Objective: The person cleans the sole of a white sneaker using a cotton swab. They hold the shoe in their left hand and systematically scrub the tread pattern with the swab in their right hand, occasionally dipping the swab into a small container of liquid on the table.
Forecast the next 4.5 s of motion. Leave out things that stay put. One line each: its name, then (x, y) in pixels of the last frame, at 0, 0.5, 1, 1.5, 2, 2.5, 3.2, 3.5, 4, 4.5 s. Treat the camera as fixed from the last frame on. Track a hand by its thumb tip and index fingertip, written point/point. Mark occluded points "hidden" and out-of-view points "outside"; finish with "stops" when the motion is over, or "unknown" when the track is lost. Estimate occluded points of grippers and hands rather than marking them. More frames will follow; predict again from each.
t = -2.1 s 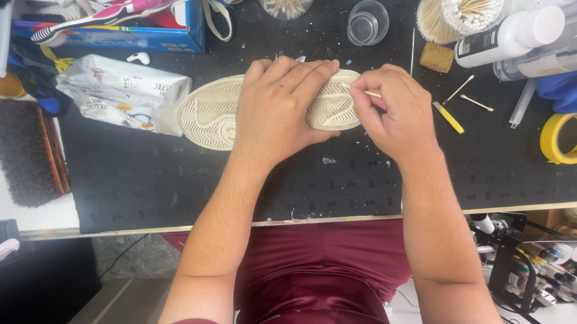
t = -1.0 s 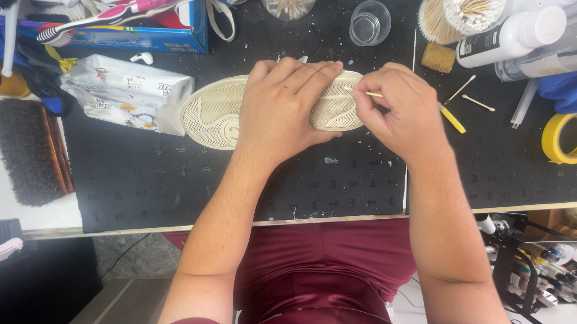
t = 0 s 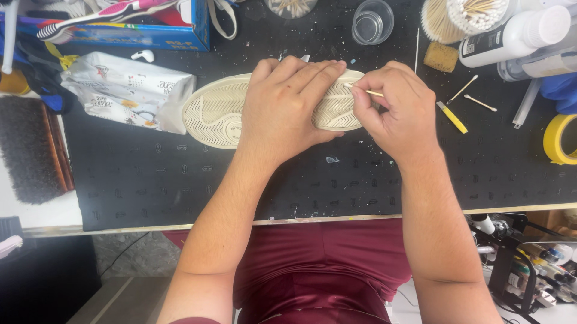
white sneaker: (273, 106) (273, 106) (273, 106) (273, 106) (273, 106) (279, 107) (277, 115) (244, 158) (266, 163) (323, 136)
wooden cotton swab: (367, 91) (363, 93) (365, 95) (363, 90) (368, 95) (405, 114) (383, 103) (351, 71) (357, 73) (357, 73)
left hand: (336, 135)/(343, 64) (337, 134)/(342, 64) (336, 135)/(341, 63) (337, 134)/(341, 65) (336, 134)/(343, 62) (357, 138)/(342, 62) (288, 157)/(253, 91) (276, 204)/(233, 141) (268, 177)/(240, 138) (316, 194)/(215, 151)
right hand: (355, 88)/(364, 88) (353, 94)/(360, 91) (352, 94)/(363, 93) (352, 89)/(360, 89) (357, 95)/(365, 94) (399, 109)/(403, 110) (378, 101)/(385, 98) (349, 72)/(352, 71) (351, 207)/(334, 146) (405, 127)/(390, 99)

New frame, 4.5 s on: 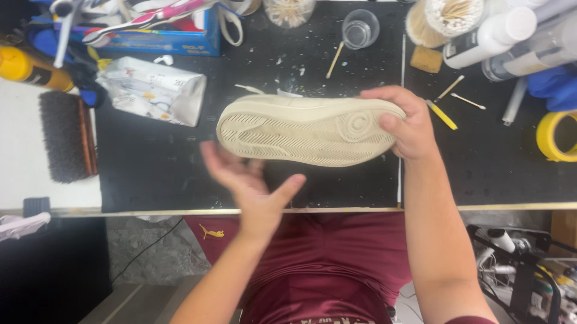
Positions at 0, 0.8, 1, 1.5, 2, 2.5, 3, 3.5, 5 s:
white sneaker: (309, 131) (293, 129) (292, 131) (294, 125) stops
wooden cotton swab: (334, 59) (312, 64) (288, 26) hidden hidden hidden hidden hidden hidden
bunch of cotton swabs: hidden hidden hidden hidden hidden hidden hidden (447, 10) (380, 64)
left hand: (298, 178)/(209, 142) (265, 161)/(234, 101) (265, 162)/(234, 102) (268, 160)/(234, 100) (268, 159)/(236, 99) (269, 160)/(237, 99) (274, 157)/(243, 98) (272, 158)/(241, 100) (272, 158)/(237, 101)
right hand: (381, 117)/(368, 95) (320, 74)/(325, 68) (302, 40)/(310, 34) (449, 6)/outside (434, 15)/(435, 0) (430, 8)/outside outside/(493, 2) (492, 14)/(490, 9) (417, 61)/(417, 56)

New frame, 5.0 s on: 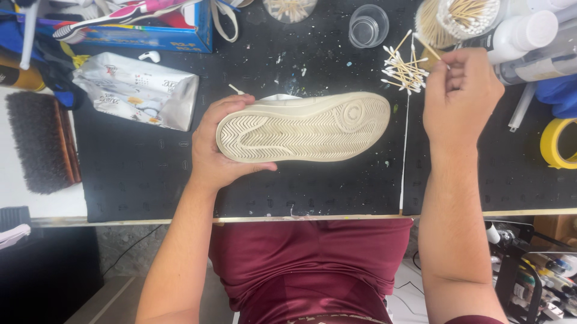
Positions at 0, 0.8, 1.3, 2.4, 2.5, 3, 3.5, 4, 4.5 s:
white sneaker: (303, 128) (288, 113) (285, 112) (293, 112) stops
wooden cotton swab: (431, 50) (361, 53) (256, 133) (235, 141) (237, 133) (235, 137) (236, 140) (260, 132) (396, 29)
left hand: (278, 167)/(243, 105) (271, 156)/(222, 100) (271, 155)/(228, 95) (269, 146)/(239, 98) (269, 146)/(238, 98) (269, 147)/(238, 97) (269, 146)/(238, 98) (274, 152)/(234, 99) (274, 155)/(235, 100)
right hand: (441, 68)/(442, 63) (376, 63)/(382, 61) (266, 139)/(269, 128) (240, 138)/(236, 136) (240, 138)/(236, 135) (241, 139)/(236, 135) (242, 143)/(234, 138) (265, 130)/(262, 123) (391, 36)/(396, 33)

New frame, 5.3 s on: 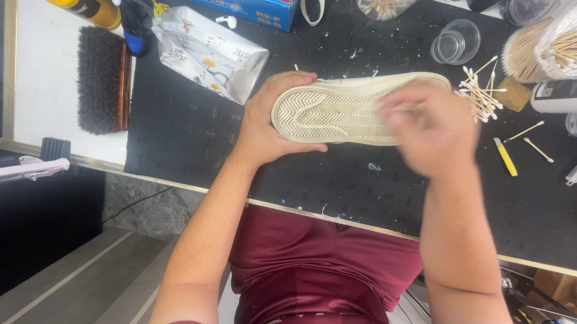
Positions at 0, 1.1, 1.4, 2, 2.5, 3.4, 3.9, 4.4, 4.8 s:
wooden cotton swab: (398, 108) (322, 125) (325, 125) (323, 125) (329, 130) (466, 47) (328, 137) (326, 128) (328, 136)
right hand: (392, 108)/(393, 105) (325, 129)/(326, 125) (326, 128)/(328, 124) (326, 128)/(326, 124) (329, 133)/(329, 129) (459, 44)/(465, 43) (330, 143)/(329, 135) (326, 134)/(328, 126) (329, 141)/(329, 132)

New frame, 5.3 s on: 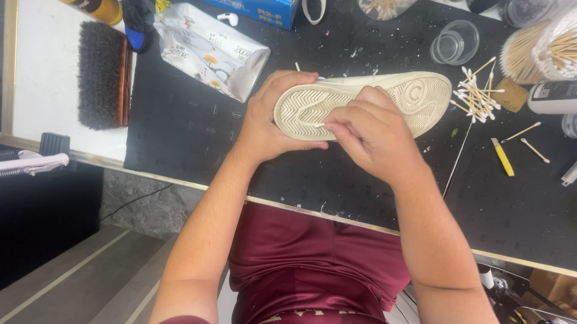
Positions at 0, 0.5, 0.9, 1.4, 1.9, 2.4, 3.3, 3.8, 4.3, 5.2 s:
wooden cotton swab: (328, 124) (336, 135) (330, 124) (337, 133) (333, 132) (335, 131) (335, 130) (332, 121) (331, 130) (466, 61)
right hand: (329, 133)/(331, 124) (335, 139)/(335, 131) (331, 132)/(332, 123) (337, 138)/(337, 130) (334, 136)/(335, 130) (334, 135)/(336, 128) (336, 135)/(336, 127) (333, 128)/(334, 121) (329, 133)/(330, 125) (465, 66)/(464, 66)

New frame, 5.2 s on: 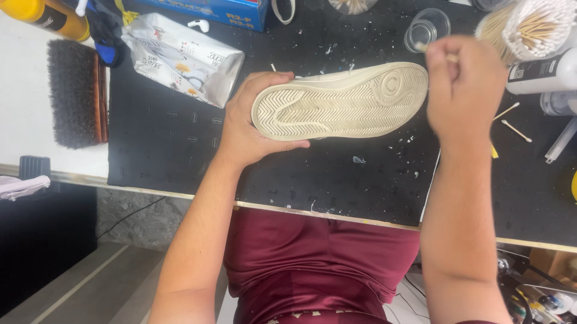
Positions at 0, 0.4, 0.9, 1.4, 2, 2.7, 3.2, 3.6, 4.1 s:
wooden cotton swab: (437, 53) (436, 38) (330, 129) (308, 125) (312, 125) (331, 121) (332, 126) (326, 122) (329, 130)
right hand: (436, 57)/(437, 58) (435, 39)/(441, 40) (330, 134)/(332, 126) (308, 128)/(314, 122) (312, 127)/(316, 123) (332, 126)/(335, 120) (331, 129)/(334, 123) (323, 128)/(328, 122) (324, 130)/(328, 126)

